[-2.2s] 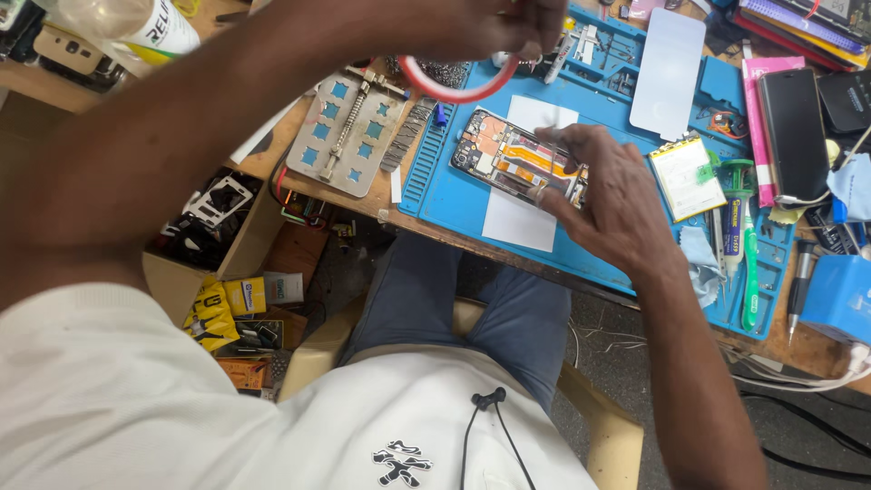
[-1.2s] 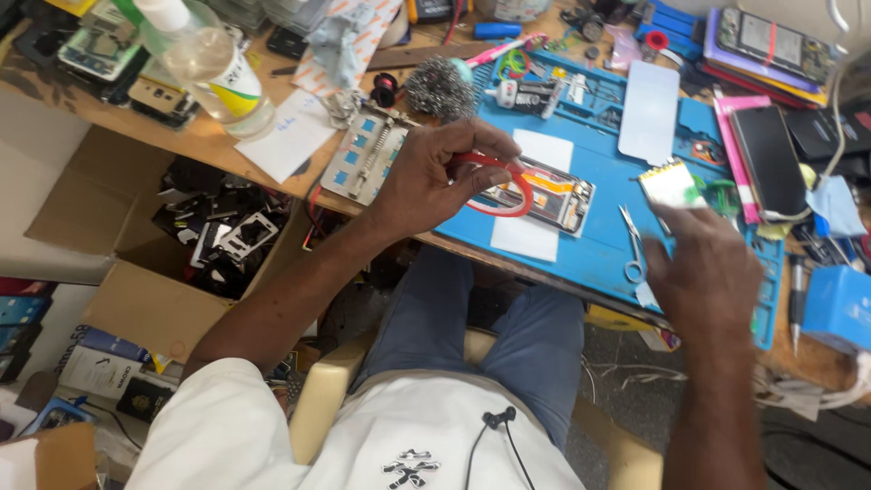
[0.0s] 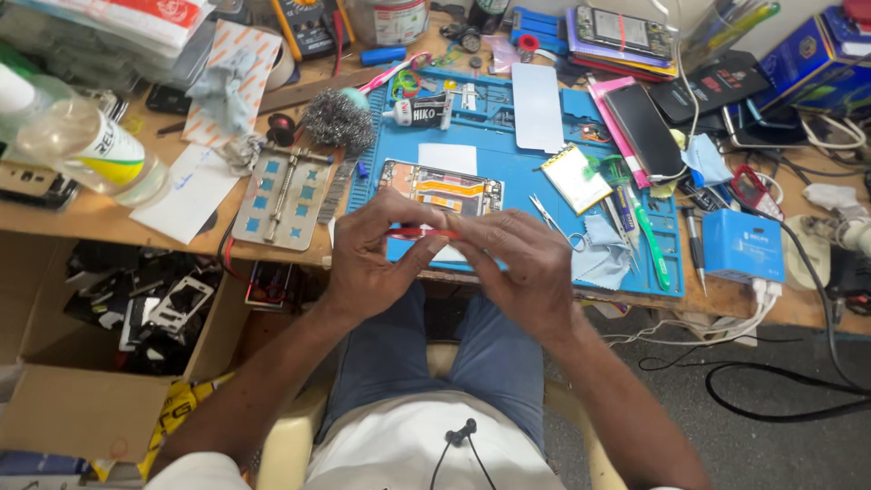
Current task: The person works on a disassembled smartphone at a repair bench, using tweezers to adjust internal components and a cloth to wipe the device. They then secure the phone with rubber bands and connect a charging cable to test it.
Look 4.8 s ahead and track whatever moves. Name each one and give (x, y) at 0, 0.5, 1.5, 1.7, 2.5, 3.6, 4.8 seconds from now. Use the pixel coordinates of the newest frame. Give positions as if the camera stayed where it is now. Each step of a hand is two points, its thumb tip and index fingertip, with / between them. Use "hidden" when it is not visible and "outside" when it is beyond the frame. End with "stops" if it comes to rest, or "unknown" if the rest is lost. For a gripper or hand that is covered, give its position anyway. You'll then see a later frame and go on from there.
red tape roll: (425, 234) (545, 87) stops
opened smartphone with orange flex cables: (441, 192) (444, 197) (457, 187) (463, 179) (460, 198) (452, 215) (465, 212)
long metal tweezers: (615, 220) (615, 220) (615, 220) (615, 220) hidden (623, 215) (618, 274)
left hand: (450, 236)/(442, 205) (409, 233)/(402, 159) (441, 210)/(441, 189) (444, 198)/(440, 177) (435, 160)/(434, 137) (403, 245)/(396, 176) (476, 228)/(489, 206)
right hand: (466, 245)/(462, 220) (501, 210)/(497, 157) (493, 233)/(513, 164) (497, 245)/(524, 175) (611, 193)/(615, 178) (644, 258)/(636, 225) (574, 243)/(583, 235)

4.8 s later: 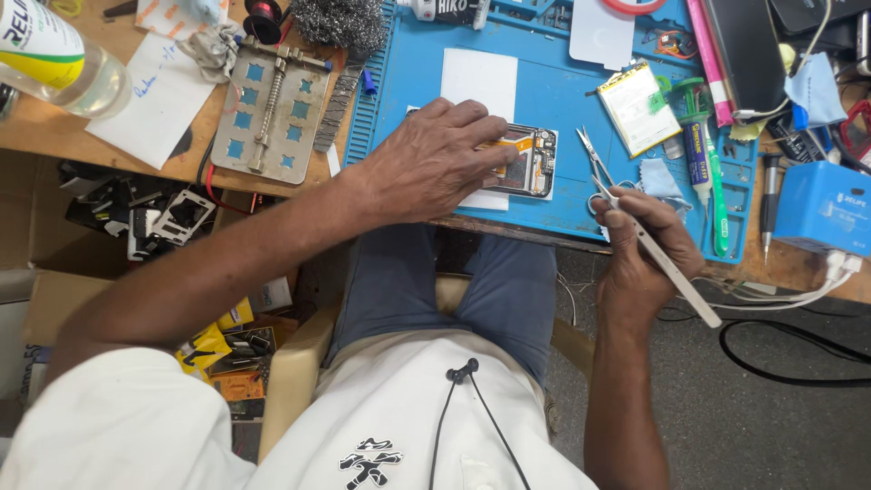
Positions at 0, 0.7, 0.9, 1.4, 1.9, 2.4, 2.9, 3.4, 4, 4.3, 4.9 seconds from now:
long metal tweezers: (656, 253) (617, 248) (589, 235) (570, 235) (571, 234) (571, 235) (569, 236) (571, 236) (568, 236) (566, 236) (560, 233)
left hand: (496, 177)/(516, 151) (492, 185)/(527, 139) (473, 204)/(497, 116) (475, 199)/(485, 114) stops
right hand: (611, 208)/(625, 199) (580, 211)/(583, 194) (549, 203)/(558, 180) (540, 203)/(545, 183) (538, 203)/(545, 183) (538, 203)/(544, 184) (535, 204)/(542, 184) (538, 204)/(546, 185) (534, 204)/(542, 187) stops

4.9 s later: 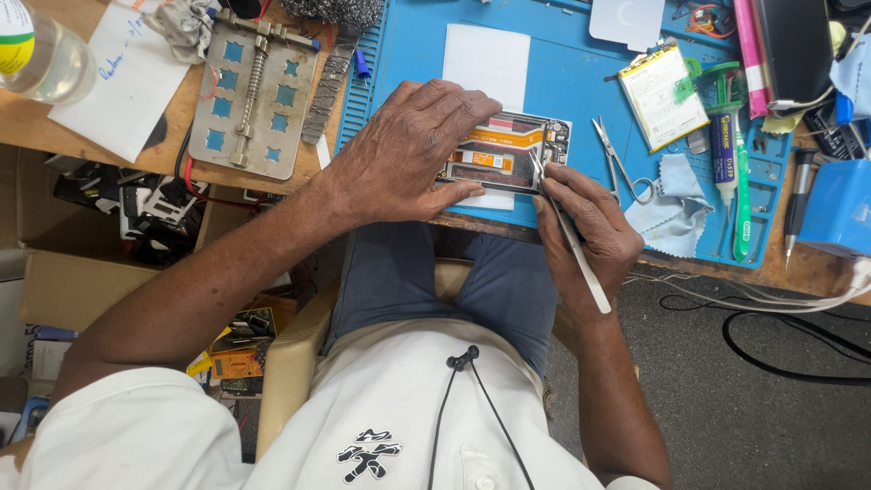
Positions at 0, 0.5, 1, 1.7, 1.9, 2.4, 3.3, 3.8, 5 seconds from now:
long metal tweezers: (572, 238) (578, 243) (579, 245) (564, 244) (566, 242) (612, 217) (563, 234) (574, 223) (588, 214)
right hand: (537, 201)/(549, 182) (542, 201)/(551, 184) (543, 201)/(552, 184) (536, 202)/(538, 182) (542, 197)/(547, 175) (566, 163)/(570, 144) (539, 199)/(551, 174) (534, 178)/(540, 164) (558, 174)/(566, 152)

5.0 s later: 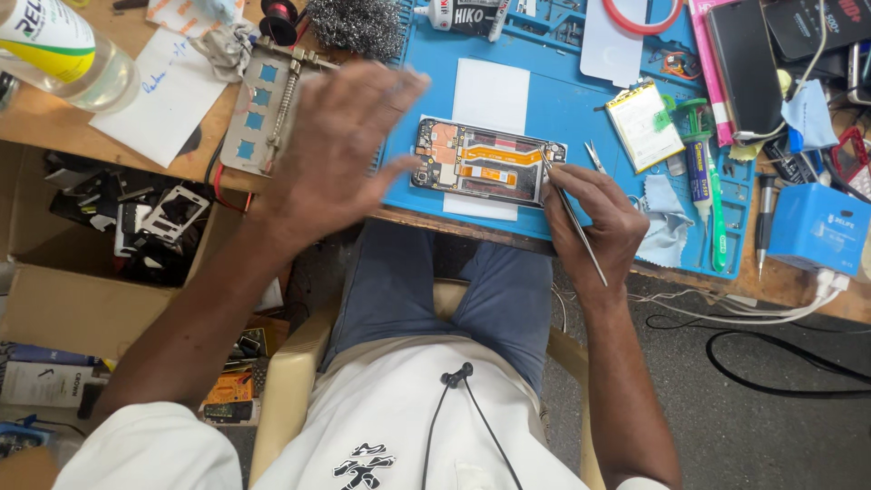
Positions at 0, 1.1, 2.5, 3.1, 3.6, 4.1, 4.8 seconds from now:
left hand: (420, 163)/(419, 76) (438, 205)/(441, 107) (439, 207)/(442, 108) (438, 205)/(441, 107) stops

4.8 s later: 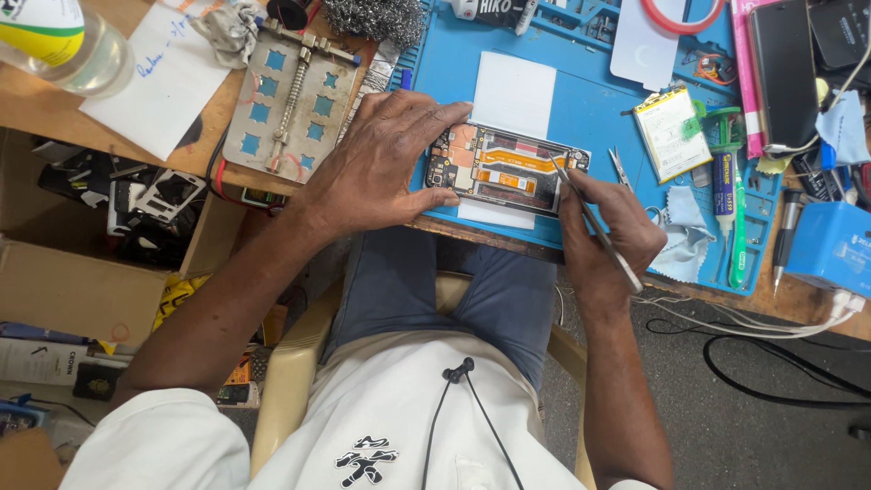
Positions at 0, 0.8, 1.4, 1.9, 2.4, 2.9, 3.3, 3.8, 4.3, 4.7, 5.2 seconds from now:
long metal tweezers: (600, 229) (621, 316) (609, 275) (630, 269) (630, 266) (638, 253) stops
left hand: (452, 207)/(461, 104) (440, 246)/(462, 241) (415, 206)/(426, 94) (444, 202)/(454, 100) (444, 206)/(452, 104) (446, 197)/(445, 99) stops
right hand: (565, 186)/(575, 170) (579, 289)/(590, 272) (571, 243)/(580, 225) (584, 238)/(595, 223) (591, 229)/(599, 207) (582, 213)/(589, 200) (579, 215)/(579, 211) stops

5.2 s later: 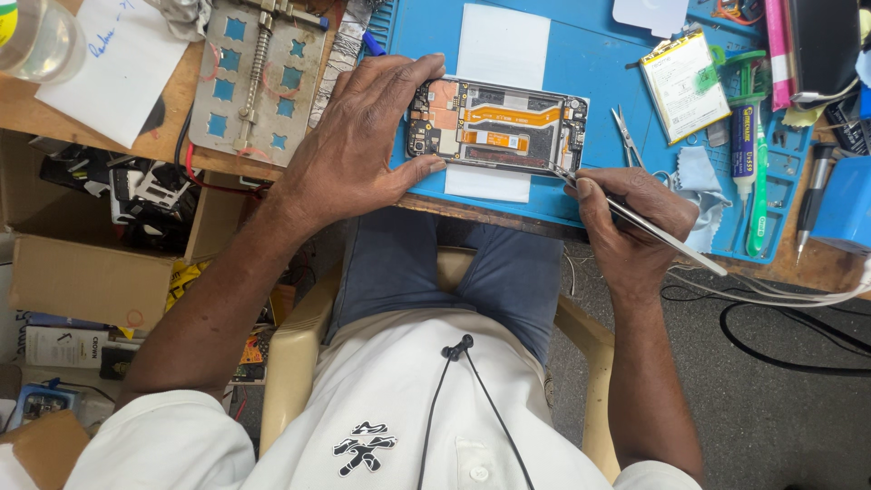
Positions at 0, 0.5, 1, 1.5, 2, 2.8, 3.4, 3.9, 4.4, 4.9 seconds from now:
long metal tweezers: (642, 222) (639, 221) (639, 223) (636, 225) (638, 223) (653, 208) (651, 206) (648, 187) (677, 155) (799, 176)
left hand: (436, 168)/(433, 59) (437, 170)/(431, 62) (437, 171)/(432, 64) (436, 170)/(431, 63) (438, 170)/(432, 60) (438, 168)/(439, 65) (438, 169)/(437, 62) (441, 168)/(441, 60) (506, 139)/(510, 122) (298, 26)/outside
right hand: (583, 177)/(584, 171) (582, 178)/(583, 170) (583, 178)/(583, 175) (578, 180)/(579, 173) (575, 183)/(582, 171) (588, 174)/(594, 166) (584, 174)/(590, 165) (578, 157)/(587, 146) (616, 122)/(628, 109) (806, 165)/outside

